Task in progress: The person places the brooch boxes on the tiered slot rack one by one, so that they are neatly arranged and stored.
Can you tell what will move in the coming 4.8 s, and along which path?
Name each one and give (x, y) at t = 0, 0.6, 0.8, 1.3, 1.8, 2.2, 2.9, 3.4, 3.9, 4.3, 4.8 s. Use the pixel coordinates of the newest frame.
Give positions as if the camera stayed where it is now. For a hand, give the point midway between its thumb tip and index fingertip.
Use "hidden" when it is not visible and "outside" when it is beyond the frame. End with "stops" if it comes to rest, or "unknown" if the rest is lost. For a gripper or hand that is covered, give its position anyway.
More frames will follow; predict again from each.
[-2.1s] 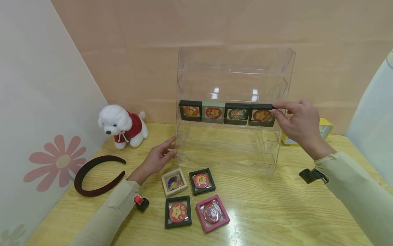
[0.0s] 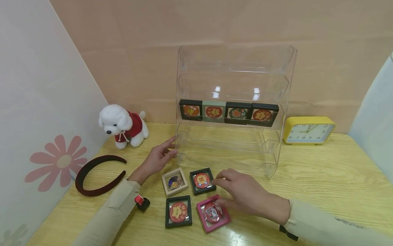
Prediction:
pink brooch box: (213, 213) (213, 214) (214, 215) (217, 218) (217, 217) (215, 199) (208, 142) (200, 125) (195, 130) (193, 133) (191, 134)
right hand: (217, 195) (221, 213) (222, 212) (224, 217) (224, 206) (223, 187) (220, 135) (212, 120) (205, 126) (202, 128) (200, 130)

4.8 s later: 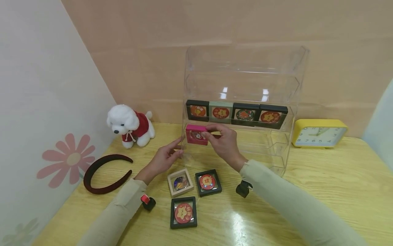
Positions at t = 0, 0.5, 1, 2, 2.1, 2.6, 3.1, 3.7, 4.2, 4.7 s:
black brooch box with red character badge: (208, 182) (208, 182) (208, 182) (208, 183) (208, 183) (209, 184) (209, 186) (208, 189) (207, 190) (212, 168)
right hand: (207, 131) (206, 131) (211, 137) (216, 186) (216, 186) (217, 183) (217, 185) (217, 190) (216, 185) (223, 162)

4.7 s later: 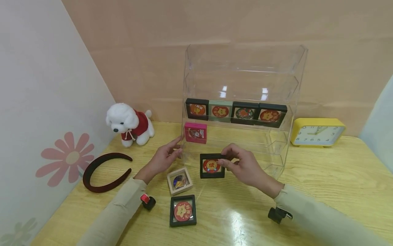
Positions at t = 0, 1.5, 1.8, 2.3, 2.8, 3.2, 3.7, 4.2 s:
black brooch box with red character badge: (212, 166) (220, 129) (218, 131) (217, 133) stops
right hand: (223, 161) (231, 125) (229, 128) (228, 130) stops

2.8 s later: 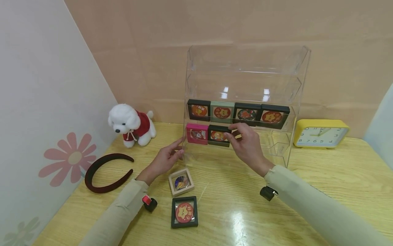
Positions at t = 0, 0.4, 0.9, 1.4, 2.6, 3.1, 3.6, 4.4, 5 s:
right hand: (229, 132) (229, 133) (229, 134) (229, 134) (198, 175) (194, 198) (192, 203) (194, 208) (194, 212)

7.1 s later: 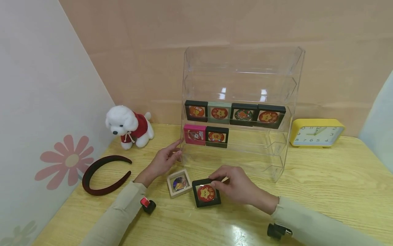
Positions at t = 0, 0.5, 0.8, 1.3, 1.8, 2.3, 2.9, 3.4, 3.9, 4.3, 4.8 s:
black brooch box with red star badge: (206, 193) (224, 166) (236, 145) (245, 133) (243, 134) (241, 134) (240, 136) (240, 139) stops
right hand: (213, 184) (234, 159) (249, 139) (260, 126) (257, 128) (254, 130) (253, 131) (253, 133) (253, 134) (251, 134) (249, 136)

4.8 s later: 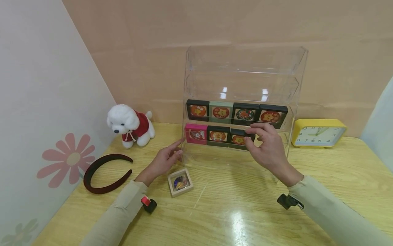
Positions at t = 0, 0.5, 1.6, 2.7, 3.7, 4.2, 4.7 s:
beige brooch box: (181, 182) (181, 182) (181, 182) (186, 188) (189, 190) (194, 193) (207, 190)
right hand: (251, 136) (250, 136) (192, 185) (195, 194) (201, 190) (204, 188) (213, 182)

